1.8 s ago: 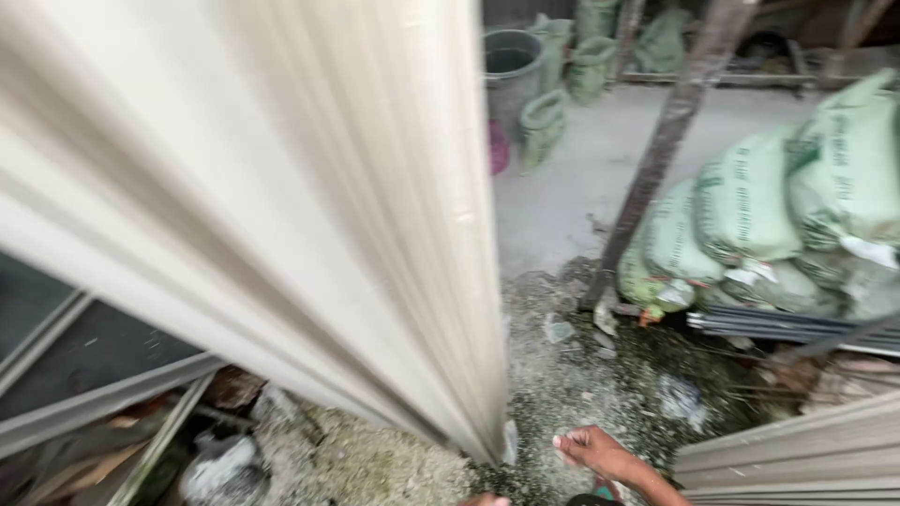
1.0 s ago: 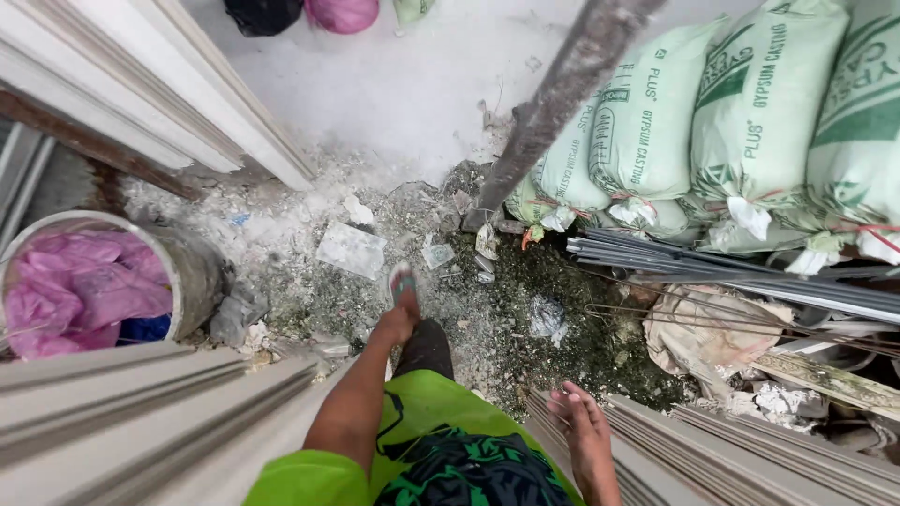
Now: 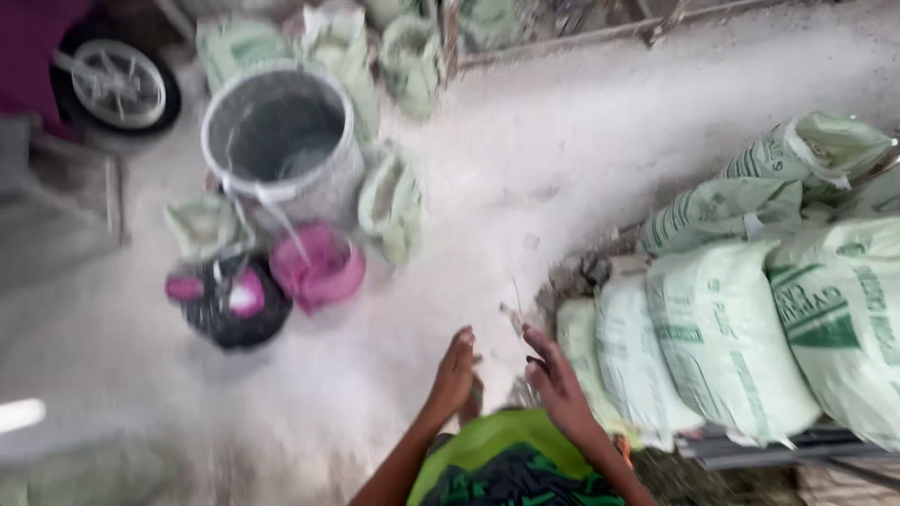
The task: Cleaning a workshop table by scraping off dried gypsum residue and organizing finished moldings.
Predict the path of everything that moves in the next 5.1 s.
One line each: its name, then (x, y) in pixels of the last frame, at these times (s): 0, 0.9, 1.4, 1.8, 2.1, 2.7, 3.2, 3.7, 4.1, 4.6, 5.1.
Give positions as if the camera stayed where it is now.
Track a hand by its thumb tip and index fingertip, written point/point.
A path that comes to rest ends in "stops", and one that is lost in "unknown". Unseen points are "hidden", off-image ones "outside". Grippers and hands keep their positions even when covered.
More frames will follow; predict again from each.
left hand: (469, 341)/(472, 328) (514, 34)/(524, 15) outside/(460, 7) outside outside outside outside outside outside outside outside
right hand: (537, 362)/(532, 333) outside outside outside outside outside outside outside outside outside outside

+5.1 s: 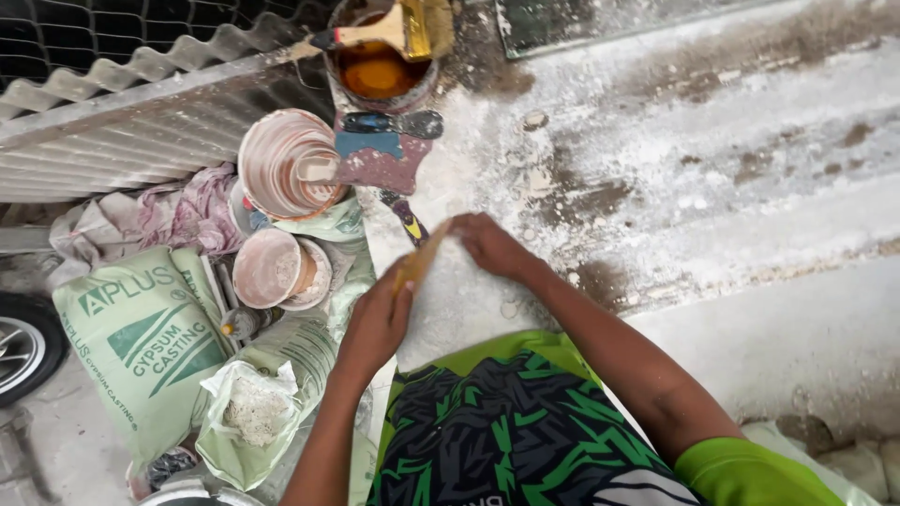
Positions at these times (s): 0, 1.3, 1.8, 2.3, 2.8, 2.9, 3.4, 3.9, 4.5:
orange plastic scraper: (420, 261) (559, 290) (587, 304) (629, 291) (672, 277) (693, 263) (685, 255) (558, 251) (525, 208)
left hand: (409, 284)/(404, 259) (534, 279)/(514, 257) (559, 289)/(540, 272) (598, 282)/(562, 268) (649, 267)/(620, 253) (671, 253)/(640, 236) (656, 250)/(626, 237) (529, 244)/(493, 231) (502, 203)/(474, 189)
right hand: (462, 245)/(447, 230) (673, 282)/(683, 254) (716, 255)/(707, 225) (720, 252)/(711, 222) (722, 255)/(713, 225) (726, 255)/(718, 224) (728, 256)/(722, 222) (724, 257)/(718, 224) (739, 191)/(748, 162)

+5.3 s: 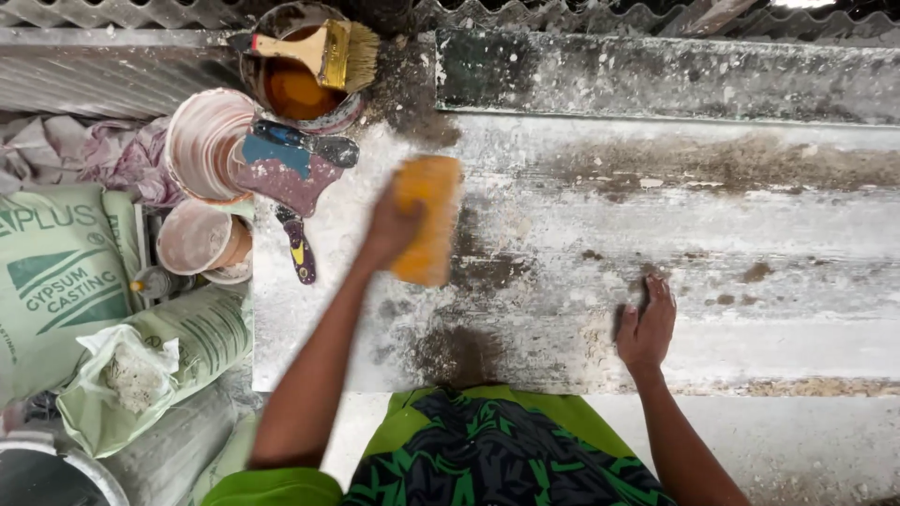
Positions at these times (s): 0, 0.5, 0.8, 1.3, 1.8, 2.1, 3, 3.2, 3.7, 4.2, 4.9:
orange plastic scraper: (426, 219) (421, 194) (412, 175) (478, 192) (526, 196) (558, 189) (514, 200) (704, 202) (455, 299) (703, 277) (691, 353)
left hand: (419, 199)/(403, 167) (415, 174)/(411, 144) (416, 155)/(416, 120) (474, 170)/(469, 140) (528, 177)/(512, 145) (566, 169)/(560, 133) (522, 179)/(514, 153) (706, 183)/(696, 146) (463, 275)/(460, 271) (705, 262)/(687, 234) (693, 341)/(676, 306)
right hand: (631, 303)/(649, 277) (630, 303)/(649, 278) (626, 306)/(645, 281) (628, 306)/(647, 280) (628, 304)/(649, 279) (629, 303)/(649, 278) (627, 314)/(646, 284) (700, 321)/(702, 290) (753, 316)/(758, 285) (784, 324)/(788, 294) (759, 393)/(786, 373)

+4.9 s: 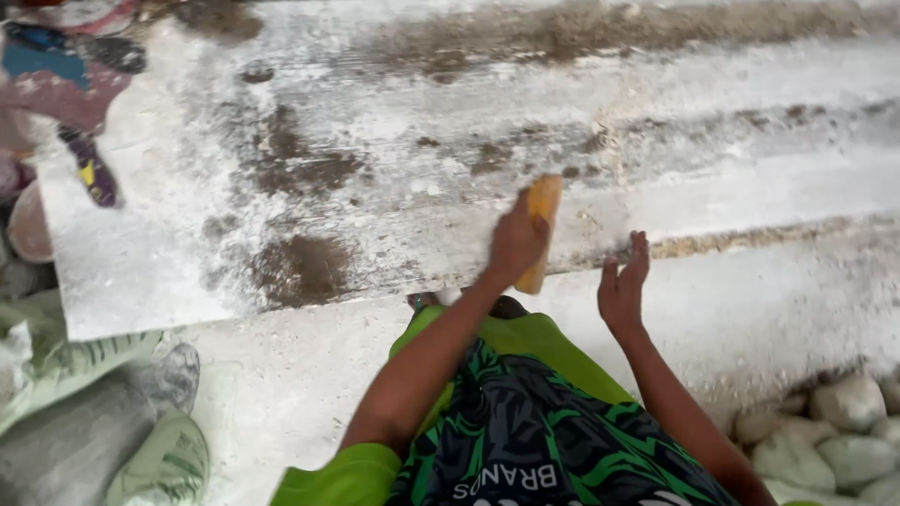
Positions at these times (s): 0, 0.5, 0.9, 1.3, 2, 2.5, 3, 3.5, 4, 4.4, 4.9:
orange plastic scraper: (539, 233) (467, 267) (487, 266) (750, 218) (634, 161) (441, 120) (707, 108) (672, 57) (615, 104) (760, 139) (735, 62)
left hand: (536, 220)/(519, 190) (465, 301)/(493, 287) (490, 296)/(516, 290) (745, 237)/(765, 221) (627, 153)/(607, 130) (437, 102)/(421, 88) (694, 89)/(673, 61) (676, 44)/(652, 16) (620, 101)/(605, 85) (762, 134)/(734, 119) (741, 54)/(721, 32)
right hand: (610, 263)/(635, 241) (630, 360)/(656, 355) (681, 344)/(703, 326) (768, 267)/(785, 246) (755, 186)/(777, 159) (761, 165)/(774, 145) (766, 166)/(778, 147) (769, 163)/(781, 145) (862, 158)/(864, 141) (883, 146)/(879, 123) outside

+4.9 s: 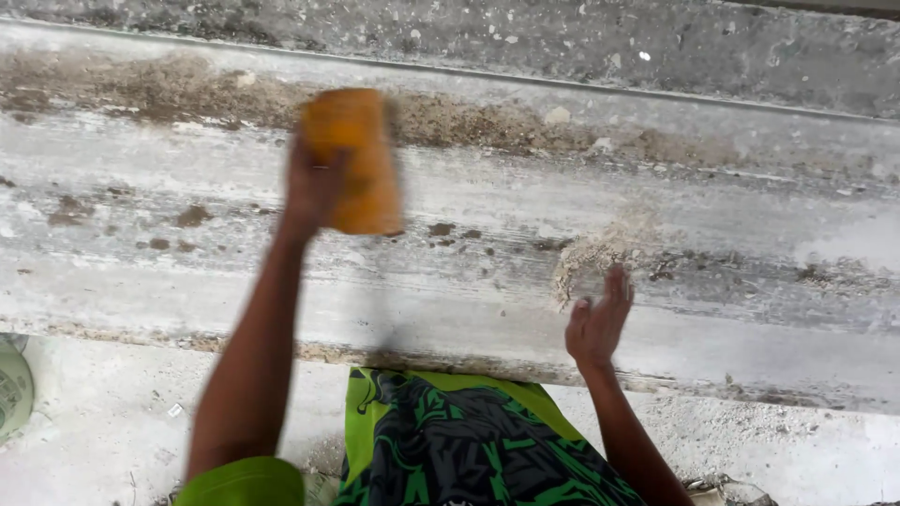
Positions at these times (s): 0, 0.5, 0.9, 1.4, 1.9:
orange plastic scraper: (353, 162) (621, 238) (252, 277) (394, 321) (336, 319)
left hand: (350, 155)/(338, 123) (613, 222)/(611, 180) (238, 268)/(224, 246) (386, 310)/(362, 282) (331, 313)/(304, 290)
right hand: (587, 296)/(609, 271) (599, 301)/(626, 274) (515, 326)/(531, 296) (471, 328)/(485, 293) (554, 317)/(561, 292)

